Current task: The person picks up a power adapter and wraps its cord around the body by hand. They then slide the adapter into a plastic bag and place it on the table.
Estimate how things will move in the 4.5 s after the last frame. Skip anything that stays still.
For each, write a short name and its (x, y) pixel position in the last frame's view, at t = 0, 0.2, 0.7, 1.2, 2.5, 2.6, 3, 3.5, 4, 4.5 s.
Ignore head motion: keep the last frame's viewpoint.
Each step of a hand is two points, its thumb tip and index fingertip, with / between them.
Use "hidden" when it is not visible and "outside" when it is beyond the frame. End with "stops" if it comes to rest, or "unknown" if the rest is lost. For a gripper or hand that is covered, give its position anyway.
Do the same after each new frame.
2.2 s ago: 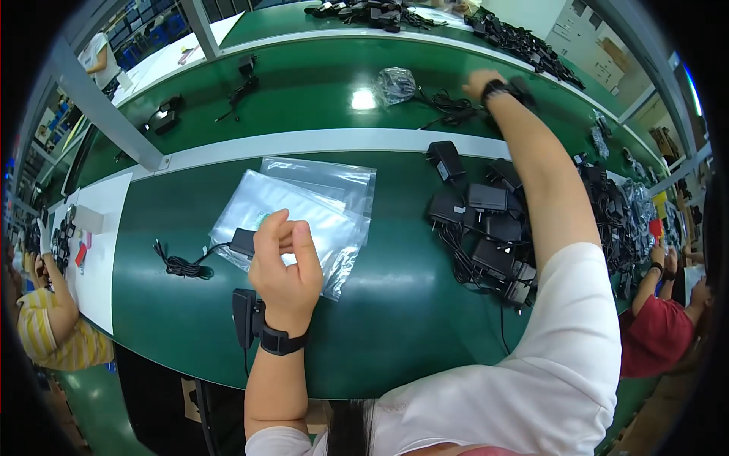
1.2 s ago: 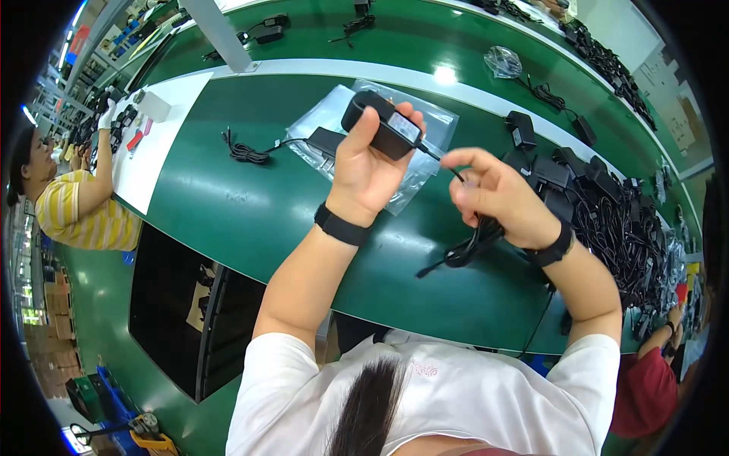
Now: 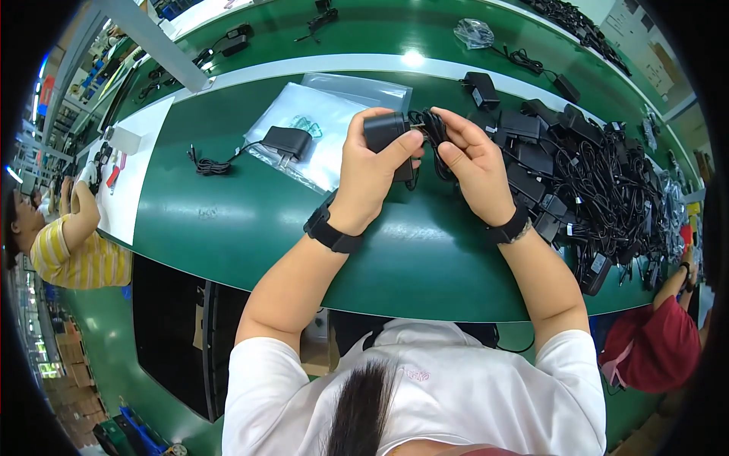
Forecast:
black power adapter with cord: (390, 139) (389, 140) (396, 140) (424, 145) (389, 146) (392, 151) (394, 145) (429, 126) (419, 133) (414, 132)
clear plastic bag: (310, 131) (310, 131) (310, 131) (310, 131) (310, 131) (310, 131) (310, 131) (310, 131) (318, 123) (327, 139)
left hand: (418, 133)/(394, 115) (418, 135)/(394, 117) (430, 150)/(398, 121) (451, 172)/(412, 128) (433, 155)/(395, 131) (430, 154)/(392, 131) (428, 148)/(393, 129) (386, 125)/(367, 97) (333, 146)/(328, 146) (325, 141)/(311, 151)
right hand: (441, 144)/(435, 109) (435, 148)/(431, 114) (438, 148)/(426, 115) (441, 159)/(436, 117) (432, 146)/(418, 145) (433, 147)/(418, 144) (433, 154)/(412, 151) (439, 131)/(430, 128) (431, 138)/(427, 128) (428, 137)/(425, 127)

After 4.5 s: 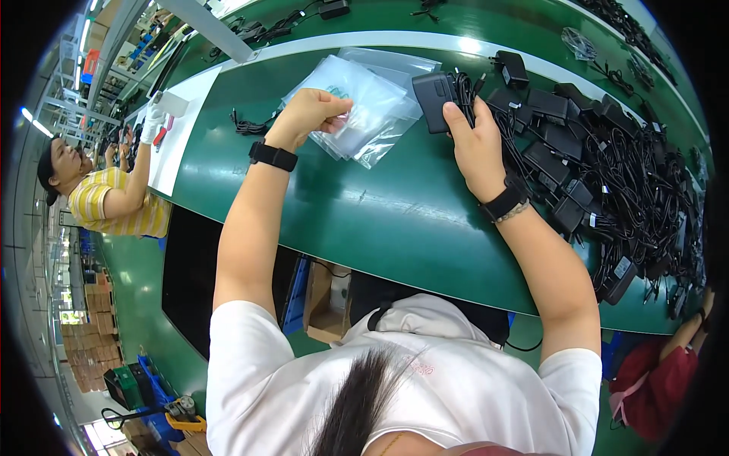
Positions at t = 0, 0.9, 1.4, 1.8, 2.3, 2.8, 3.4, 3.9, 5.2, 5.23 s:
black power adapter with cord: (435, 100) (464, 86) (417, 141) (421, 142) (423, 141) (426, 134) (446, 106) (437, 106) (391, 74) (391, 74)
clear plastic bag: (355, 105) (416, 110) (387, 131) (385, 138) (391, 126) (392, 91) (354, 21) (376, 52) (396, 66) (398, 66)
left hand: (353, 107)/(340, 116) (414, 122)/(394, 129) (401, 100)/(403, 113) (398, 108)/(385, 114) (410, 124)/(406, 128) (399, 123)/(399, 117) (416, 107)/(414, 91) (392, 121)/(393, 96) (418, 110)/(417, 113) (424, 111)/(422, 114)
right hand: (447, 105)/(448, 97) (474, 91)/(471, 81) (429, 162)/(428, 124) (432, 162)/(431, 127) (430, 159)/(433, 124) (423, 132)/(430, 118) (443, 81)/(433, 72) (440, 90)/(429, 74) (400, 109)/(413, 72) (400, 108)/(413, 75)

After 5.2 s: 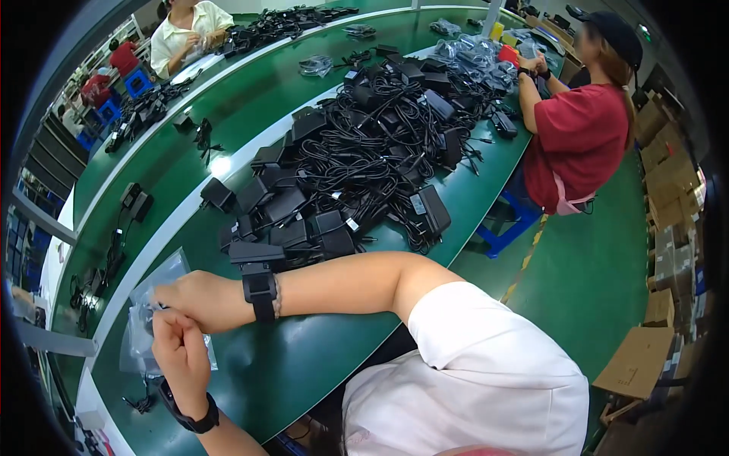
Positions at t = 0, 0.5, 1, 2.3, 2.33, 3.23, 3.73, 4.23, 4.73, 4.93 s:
black power adapter with cord: (154, 311) (146, 313) (147, 308) (168, 321) (167, 323) (175, 319) (170, 325) (160, 334) (163, 331) (168, 321)
clear plastic bag: (148, 308) (140, 310) (152, 316) (177, 312) (176, 314) (187, 314) (169, 312) (159, 312) (165, 305) (171, 294)
left hand: (185, 319)/(185, 323) (207, 334)/(206, 342) (130, 344)/(116, 339) (162, 312)/(164, 296) (163, 313)/(165, 297) (177, 319)/(176, 304) (160, 317)/(160, 302) (145, 324)/(150, 306) (163, 331)/(145, 298) (173, 321)/(156, 293)
right hand: (180, 324)/(162, 298) (161, 323)/(148, 289) (171, 325)/(157, 284) (184, 319)/(166, 285) (185, 318)/(165, 286) (211, 334)/(187, 295) (190, 308)/(174, 282) (175, 263)/(176, 263) (170, 290)/(163, 297) (175, 282)/(171, 294)

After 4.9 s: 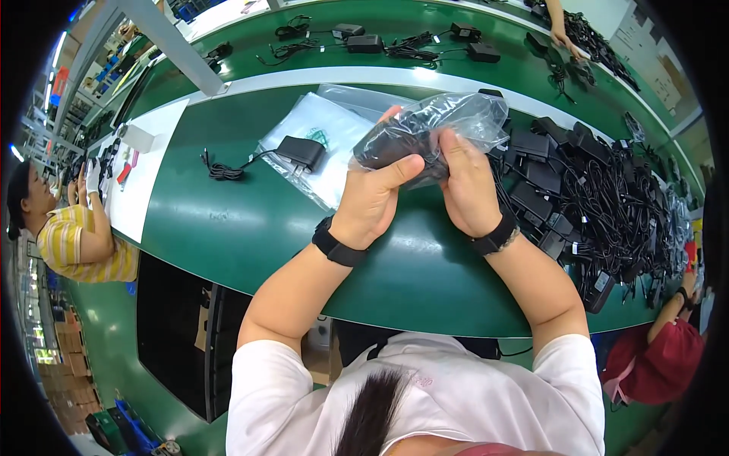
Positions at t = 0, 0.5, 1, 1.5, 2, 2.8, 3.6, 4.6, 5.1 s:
black power adapter with cord: (394, 146) (422, 154) (417, 169) (416, 163) (406, 170) (539, 61) hidden (572, 90) (572, 90)
clear plastic bag: (428, 133) (444, 131) (422, 139) (426, 139) (413, 149) (538, 64) hidden (572, 88) (572, 88)
black power adapter with cord: (484, 52) (484, 52) (484, 52) (484, 52) (484, 52) (484, 52) hidden (301, 125) (393, 153)
left hand: (418, 156)/(405, 114) (430, 155)/(421, 123) (400, 148)/(400, 158) (387, 124)/(401, 125) (381, 123)/(398, 131) (355, 128)/(348, 117) (360, 136)/(359, 129) (284, 103)/(296, 97) (428, 163)/(403, 145)
right hand: (446, 131)/(419, 131) (446, 129)/(448, 147) (442, 122)/(413, 135) (431, 147)/(422, 144) (431, 147)/(418, 128) (553, 57)/(547, 50) (531, 70)/(534, 74) (430, 174)/(392, 165) (435, 161)/(421, 131)

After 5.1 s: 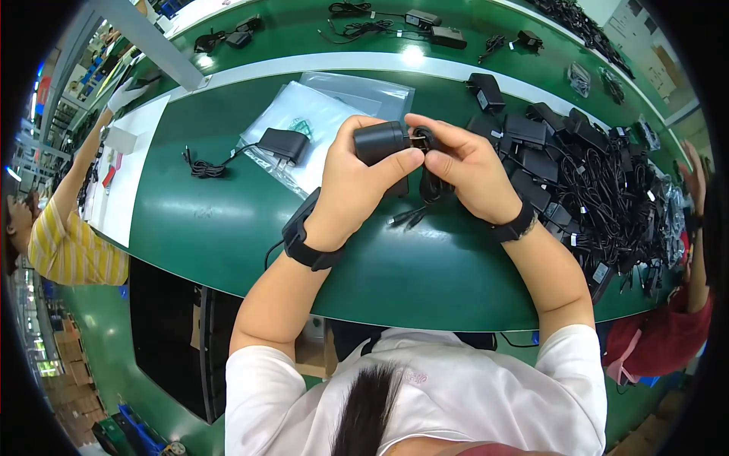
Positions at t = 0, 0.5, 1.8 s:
black power adapter with cord: (382, 144) (386, 151) (412, 193)
left hand: (420, 154)/(392, 134) (424, 167)/(391, 143) (434, 191)/(434, 147)
right hand: (428, 151)/(412, 118) (418, 177)/(412, 116) (501, 137)/(446, 80)

